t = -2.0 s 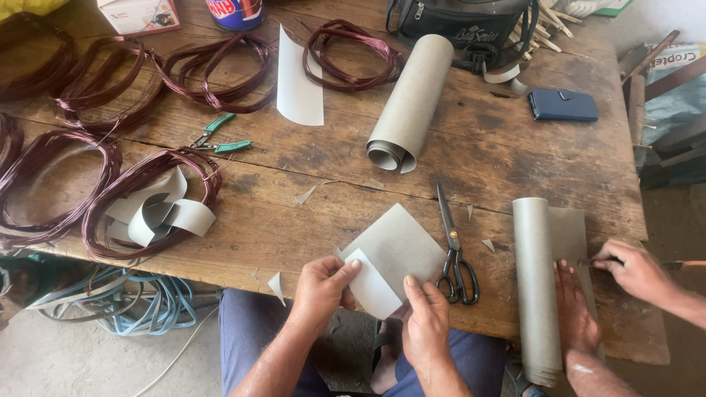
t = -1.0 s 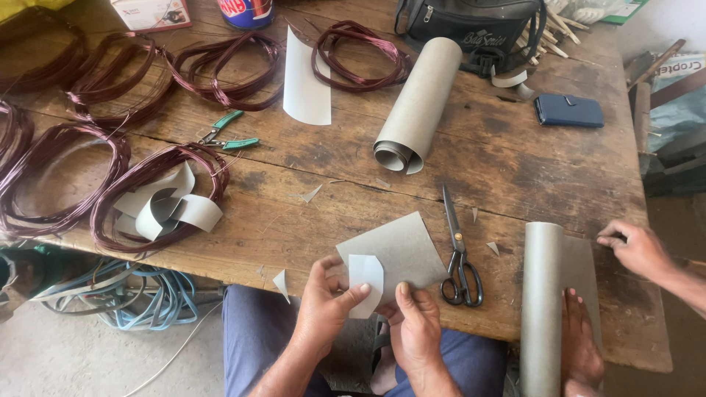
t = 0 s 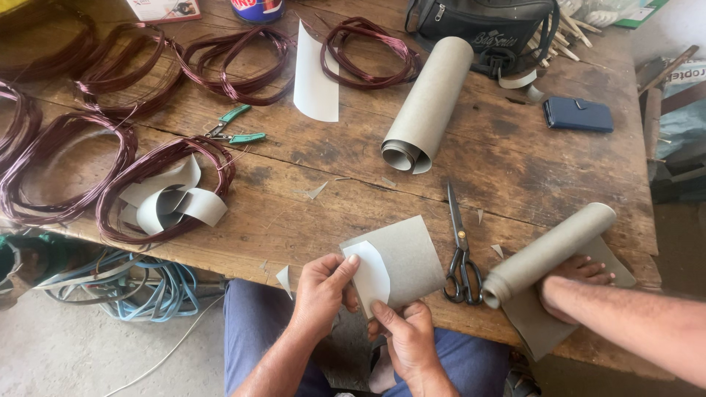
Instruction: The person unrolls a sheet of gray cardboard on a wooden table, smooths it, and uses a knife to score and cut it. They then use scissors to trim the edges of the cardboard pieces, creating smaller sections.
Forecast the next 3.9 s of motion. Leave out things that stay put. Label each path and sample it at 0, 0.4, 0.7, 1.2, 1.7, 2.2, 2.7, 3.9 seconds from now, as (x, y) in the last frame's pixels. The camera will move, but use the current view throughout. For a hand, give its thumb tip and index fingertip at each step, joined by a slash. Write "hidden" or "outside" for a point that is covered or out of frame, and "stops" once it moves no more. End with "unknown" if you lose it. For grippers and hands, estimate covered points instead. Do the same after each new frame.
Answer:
white paper template: (370, 276) (367, 274) (367, 274) (356, 265) (345, 244) (335, 240) (336, 241) (345, 258)
gray cardboard piece: (399, 260) (399, 259) (399, 260) (387, 259) (375, 238) (364, 232) (367, 232) (378, 252)
large black scissors: (461, 243) (461, 243) (461, 243) (461, 243) (456, 268) (449, 307) (376, 333) (366, 316)
left hand: (354, 257)/(361, 271) (351, 255)/(358, 273) (351, 255)/(358, 272) (340, 242)/(343, 258) (329, 222)/(334, 239) (315, 217)/(324, 231) (317, 219)/(324, 235) (331, 236)/(335, 254)
right hand: (377, 303)/(373, 299) (374, 303)/(372, 297) (371, 304)/(371, 298) (379, 313)/(380, 305) (455, 320)/(470, 295) (457, 361)/(467, 341) (372, 361)/(376, 363) (369, 369)/(369, 380)

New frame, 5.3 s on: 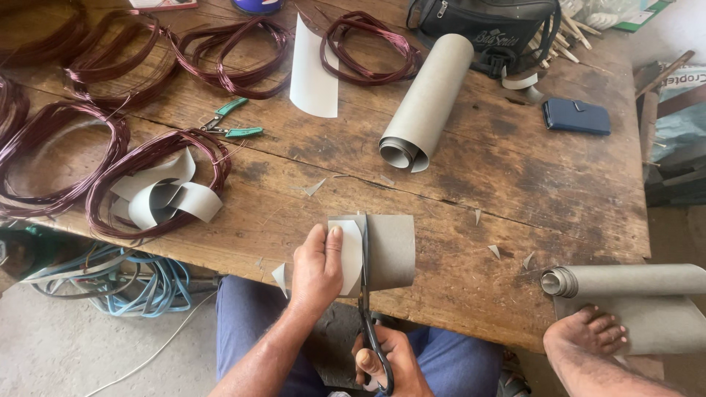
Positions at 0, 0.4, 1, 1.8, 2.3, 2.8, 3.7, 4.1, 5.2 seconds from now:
white paper template: (349, 255) (349, 256) (352, 261) (347, 252) (350, 212) (351, 212) (353, 213) (352, 214) (357, 224)
gray cardboard piece: (377, 251) (347, 225) (349, 226) (343, 217) (325, 189) (322, 189) (324, 188) (324, 189) (338, 195)
large black scissors: (366, 303) (381, 281) (375, 291) (393, 275) (374, 287) (373, 286) (373, 291) (374, 290) (415, 255)
left hand: (337, 229)/(331, 249) (340, 229)/(335, 248) (345, 234)/(340, 252) (335, 225)/(336, 243) (328, 196)/(341, 211) (330, 195)/(342, 211) (331, 196)/(346, 210) (330, 197)/(344, 213) (336, 209)/(346, 225)
right hand: (365, 355)/(360, 360) (389, 331)/(372, 334) (376, 339)/(374, 341) (393, 333)/(390, 327) (363, 346)/(368, 331) (362, 341)/(368, 335) (373, 341)/(360, 337) (368, 340)/(363, 335) (375, 299)/(384, 296)

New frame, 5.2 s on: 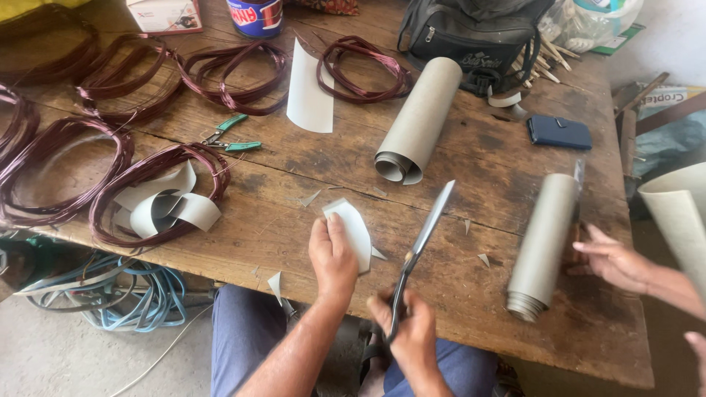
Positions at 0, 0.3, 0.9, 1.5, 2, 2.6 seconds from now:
white paper template: (353, 233) (365, 262) (326, 266) (317, 259) stops
gray cardboard piece: (335, 205) (347, 234) (291, 274) (283, 273) (281, 272) (277, 272)
large black scissors: (409, 262) (412, 238) (388, 293) (364, 311) stops
left hand: (333, 218)/(343, 234) (356, 249)/(365, 253) (346, 262)/(354, 275) (336, 250)/(348, 258) stops
right hand: (371, 305)/(380, 303) (377, 287)/(385, 280) (385, 362)/(371, 337) (357, 378)/(363, 371) (368, 377)/(357, 370) (353, 383)/(364, 382)

